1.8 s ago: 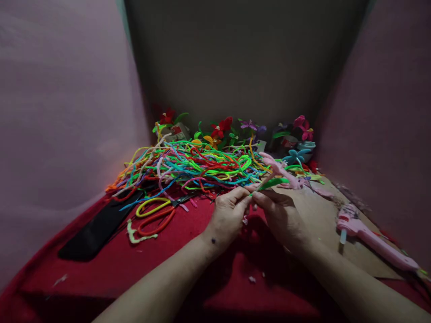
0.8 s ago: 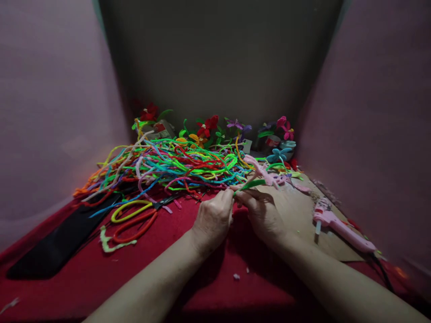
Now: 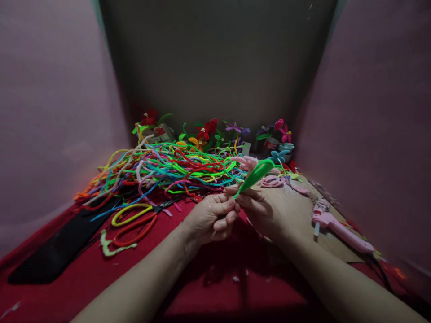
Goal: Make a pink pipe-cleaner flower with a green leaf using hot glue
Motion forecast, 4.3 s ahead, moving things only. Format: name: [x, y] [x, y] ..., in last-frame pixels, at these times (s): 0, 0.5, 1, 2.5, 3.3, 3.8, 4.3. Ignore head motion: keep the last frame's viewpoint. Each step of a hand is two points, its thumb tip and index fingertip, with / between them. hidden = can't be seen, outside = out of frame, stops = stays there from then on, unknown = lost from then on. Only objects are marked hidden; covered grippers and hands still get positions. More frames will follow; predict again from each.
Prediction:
left hand: [238, 200]/[236, 209] [238, 210]/[236, 224] [232, 205]/[237, 207] [241, 202]/[242, 205] [234, 196]/[235, 205] [237, 194]/[232, 203] [235, 198]/[235, 202]
right hand: [238, 197]/[229, 190] [241, 206]/[234, 202] [236, 195]/[230, 190] [240, 195]/[230, 190] [237, 197]/[231, 200] [238, 198]/[231, 188] [239, 195]/[232, 192]

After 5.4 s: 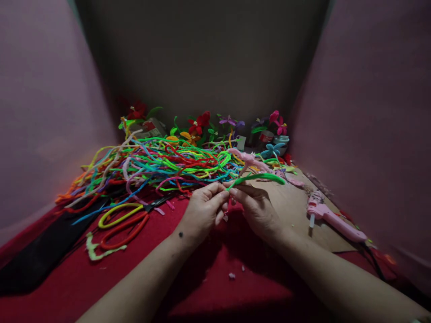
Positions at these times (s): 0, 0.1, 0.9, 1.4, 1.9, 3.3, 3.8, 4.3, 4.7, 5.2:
left hand: [232, 190]/[229, 200] [232, 190]/[228, 201] [230, 195]/[231, 201] [233, 196]/[232, 203] [234, 191]/[230, 200] [227, 187]/[229, 202] [220, 193]/[230, 182] [223, 190]/[223, 196] [222, 188]/[224, 183] [227, 195]/[231, 196]
right hand: [232, 191]/[224, 186] [232, 191]/[225, 186] [233, 189]/[227, 187] [234, 189]/[229, 185] [231, 190]/[228, 189] [234, 191]/[228, 188] [237, 186]/[231, 180] [237, 188]/[236, 190] [235, 188]/[232, 184] [232, 190]/[231, 191]

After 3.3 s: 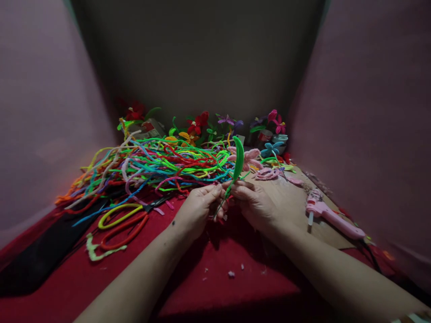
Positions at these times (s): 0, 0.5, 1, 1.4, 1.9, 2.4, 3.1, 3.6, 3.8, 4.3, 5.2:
left hand: [225, 186]/[227, 201] [218, 193]/[228, 182] [221, 189]/[221, 196] [220, 187]/[222, 183] [226, 195]/[230, 195] [227, 191]/[228, 199] [228, 197]/[231, 202] [228, 190]/[227, 200] [229, 190]/[226, 202] [230, 194]/[228, 197] [231, 192]/[227, 203]

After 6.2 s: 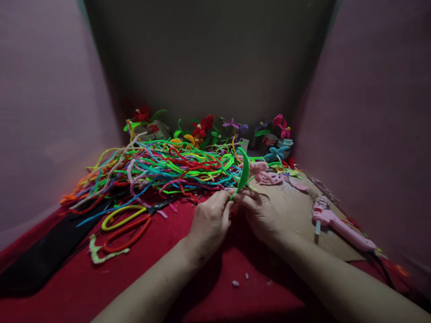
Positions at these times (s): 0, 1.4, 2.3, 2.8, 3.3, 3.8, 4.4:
pile of multicolored pipe cleaners: [162, 168] [162, 168] [162, 168] [162, 168] [162, 168] [165, 170] [165, 179]
left hand: [233, 203]/[237, 206] [228, 200]/[234, 203] [231, 204]/[234, 207] [234, 198]/[234, 209] [233, 195]/[232, 210] [191, 186]/[195, 161] [187, 196]/[193, 187]

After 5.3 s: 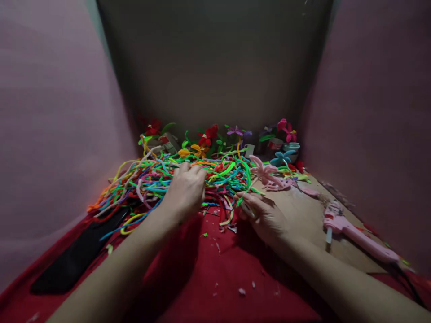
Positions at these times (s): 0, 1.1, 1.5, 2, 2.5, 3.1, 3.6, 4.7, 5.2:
left hand: [207, 184]/[210, 180] [238, 207]/[238, 209] [233, 213]/[235, 216] [238, 209]/[235, 214] [236, 216]/[238, 217] [235, 208]/[236, 218] [241, 208]/[237, 218] [240, 207]/[237, 215] [233, 215]/[238, 220]
right hand: [245, 197]/[240, 198] [239, 205]/[235, 202] [237, 205]/[234, 204] [238, 206]/[236, 208] [239, 207]/[240, 209] [238, 206]/[234, 200] [239, 209]/[236, 201] [240, 207]/[233, 200] [239, 207]/[238, 210]

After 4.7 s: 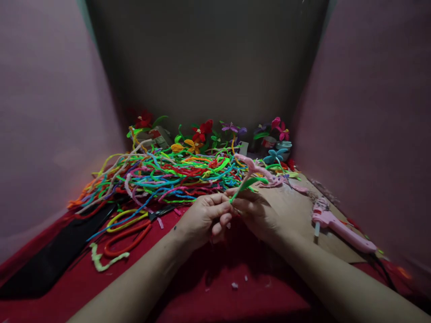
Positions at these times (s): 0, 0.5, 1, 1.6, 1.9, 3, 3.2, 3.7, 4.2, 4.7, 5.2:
left hand: [234, 202]/[231, 210] [227, 210]/[231, 215] [228, 207]/[232, 213] [234, 206]/[230, 216] [234, 218]/[234, 228] [233, 199]/[229, 207] [232, 201]/[229, 210] [233, 208]/[234, 213] [230, 204]/[229, 213] [231, 205]/[228, 214] [234, 203]/[232, 216]
right hand: [234, 203]/[228, 195] [233, 202]/[232, 205] [232, 201]/[235, 208] [234, 203]/[231, 198] [235, 215]/[230, 205] [233, 204]/[232, 202] [233, 203]/[231, 202] [234, 200]/[232, 202] [231, 202]/[228, 203] [234, 203]/[230, 196] [234, 204]/[234, 200]

